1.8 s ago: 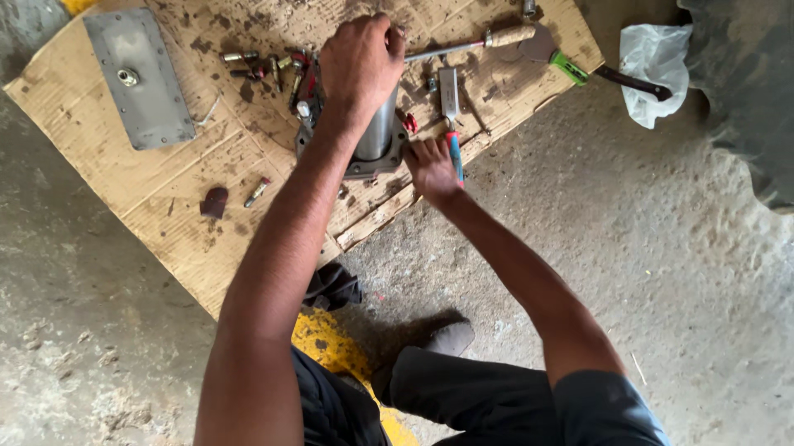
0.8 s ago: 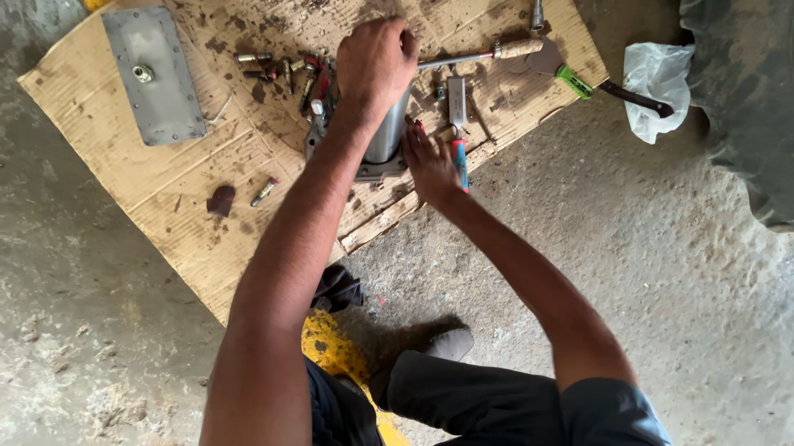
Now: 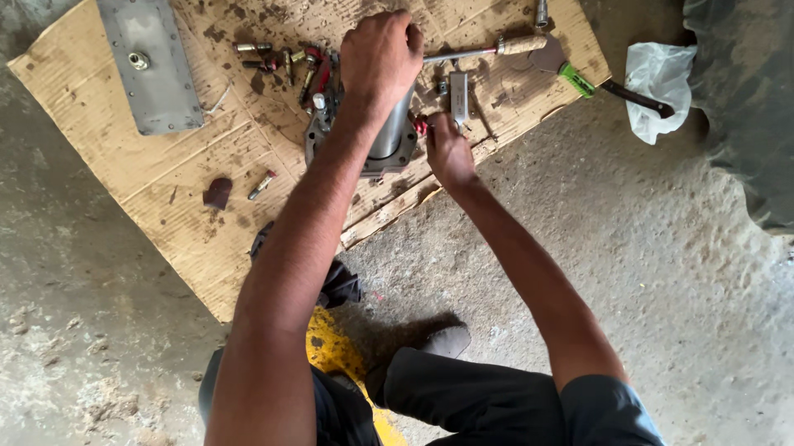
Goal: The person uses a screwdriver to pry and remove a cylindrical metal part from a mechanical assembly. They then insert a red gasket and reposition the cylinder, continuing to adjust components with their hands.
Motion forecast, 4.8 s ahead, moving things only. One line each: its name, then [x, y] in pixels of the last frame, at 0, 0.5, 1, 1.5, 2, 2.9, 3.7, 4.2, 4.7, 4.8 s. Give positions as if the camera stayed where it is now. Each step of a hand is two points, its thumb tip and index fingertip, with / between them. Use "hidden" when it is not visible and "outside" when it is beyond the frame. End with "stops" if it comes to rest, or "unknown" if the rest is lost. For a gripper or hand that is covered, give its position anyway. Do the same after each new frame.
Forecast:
small piece of sandpaper: [411, 130] [411, 135] [407, 126] [406, 132] [405, 135] [402, 141] [401, 150] [378, 178] [385, 169] [386, 167]
right hand: [433, 124]/[433, 119] [425, 157]/[404, 120] [431, 152]/[396, 120] [436, 154]/[393, 119] [413, 155]/[400, 119] [413, 173]/[397, 130] [399, 178]/[395, 146] [400, 192]/[378, 165] [386, 166]/[368, 168] [393, 161]/[373, 163]

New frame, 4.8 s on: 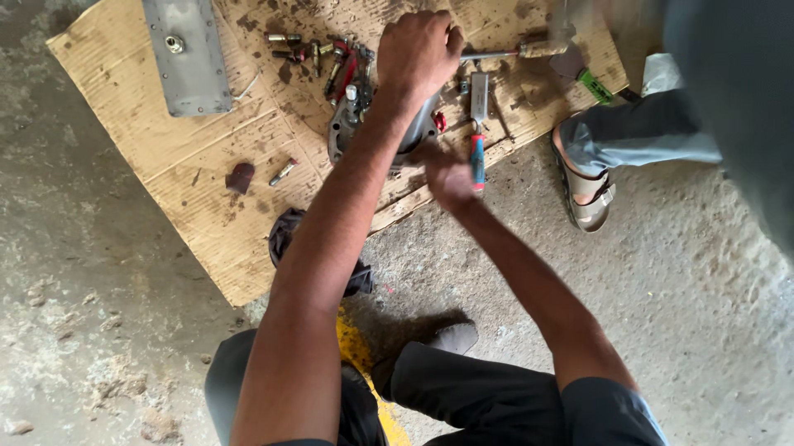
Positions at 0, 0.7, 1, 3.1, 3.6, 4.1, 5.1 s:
small piece of sandpaper: [417, 156] [422, 146] [422, 153] [411, 160] [405, 160] [400, 161] hidden
right hand: [425, 150]/[405, 151] [423, 148]/[410, 140] [427, 145]/[414, 144] [412, 170]/[394, 156] [400, 167]/[387, 158] [409, 166]/[392, 156] [440, 132]/[437, 114]

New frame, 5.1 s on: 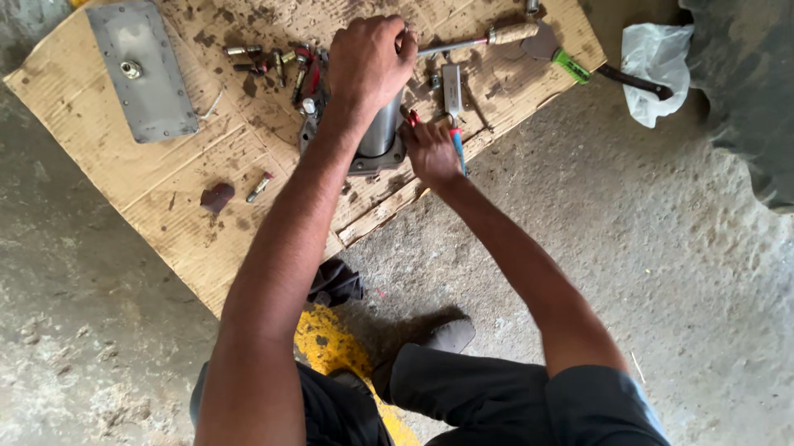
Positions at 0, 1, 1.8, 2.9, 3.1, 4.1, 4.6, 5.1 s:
small piece of sandpaper: hidden hidden hidden [408, 136] [407, 146] [401, 162] [394, 157] [398, 136]
right hand: [407, 134]/[402, 116] [405, 121]/[397, 103] [402, 126]/[394, 104] [415, 146]/[402, 137] [408, 141]/[400, 131] [409, 157]/[395, 150] [396, 147]/[384, 146] [396, 145]/[385, 140]

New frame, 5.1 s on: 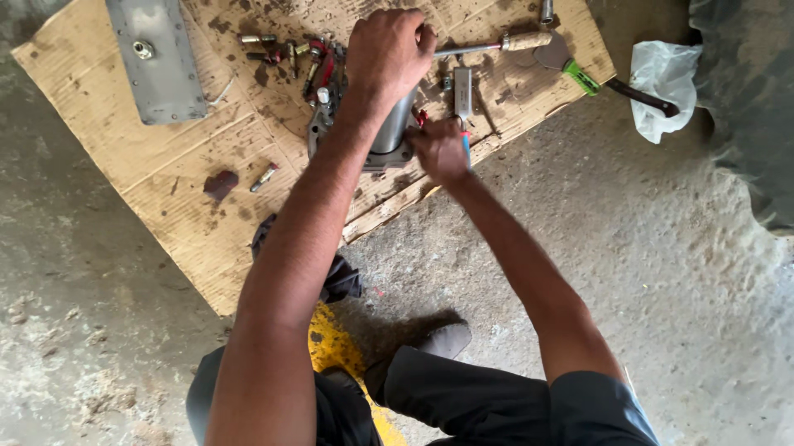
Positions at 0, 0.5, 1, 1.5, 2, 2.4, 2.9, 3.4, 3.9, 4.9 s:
small piece of sandpaper: [409, 134] [399, 158] [388, 154] [370, 166] [357, 168] [347, 170] [340, 168] [344, 168] [348, 167] [356, 167]
left hand: [430, 30]/[414, 36] [431, 30]/[418, 24] [433, 24]/[420, 25] [446, 42]/[434, 34] [311, 116]/[301, 97] [330, 178]/[304, 124] stops
right hand: [407, 142]/[397, 137] [400, 166]/[386, 155] [382, 158]/[367, 157] [372, 163]/[357, 162] [369, 183]/[350, 172] [346, 164]/[337, 162] [345, 170]/[338, 170] [341, 168]/[333, 166] [339, 168]/[330, 170] [354, 170]/[342, 168]

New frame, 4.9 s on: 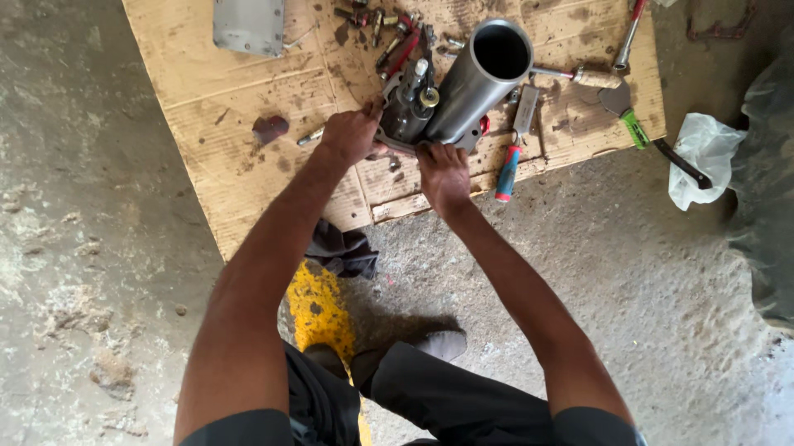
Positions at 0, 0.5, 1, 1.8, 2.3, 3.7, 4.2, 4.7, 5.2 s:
small piece of sandpaper: [421, 146] [399, 140] [378, 134] [368, 133] [376, 140] hidden hidden hidden hidden
left hand: [386, 153]/[378, 91] [383, 155]/[378, 92] [362, 138]/[379, 93] [356, 128]/[372, 107] [361, 102]/[371, 94] [377, 154]/[376, 113] [371, 155]/[379, 108] [380, 158]/[378, 112] [382, 155]/[379, 113]
right hand: [418, 149]/[406, 143] [404, 145]/[392, 142] [392, 148]/[382, 140] [384, 143]/[373, 134] [380, 141]/[375, 136] [467, 26]/[476, 21] [464, 33]/[477, 20] [398, 54]/[393, 33] [398, 62]/[395, 52]

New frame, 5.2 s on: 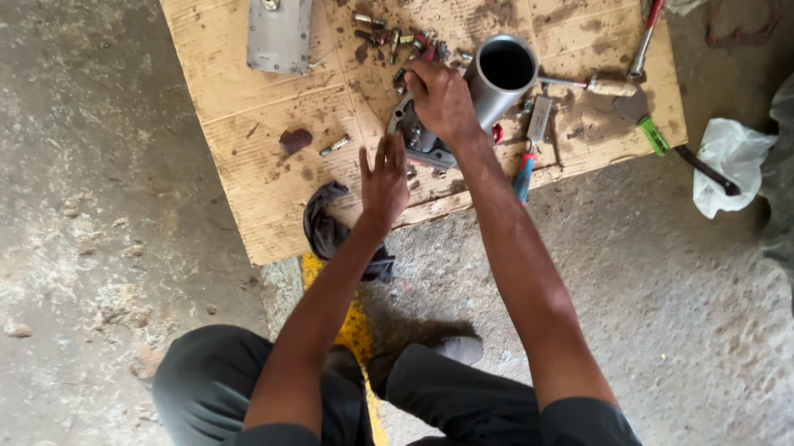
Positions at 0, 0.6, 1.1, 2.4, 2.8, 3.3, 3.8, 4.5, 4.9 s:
small piece of sandpaper: hidden hidden hidden hidden hidden hidden [382, 141] [391, 144] [402, 148]
left hand: [398, 162]/[395, 122] [393, 163]/[391, 117] [392, 160]/[391, 114] [392, 156]/[393, 116] [395, 160]/[392, 116] [401, 167]/[392, 124] [379, 147]/[378, 134] [389, 147]/[380, 142] [407, 150]/[410, 156]

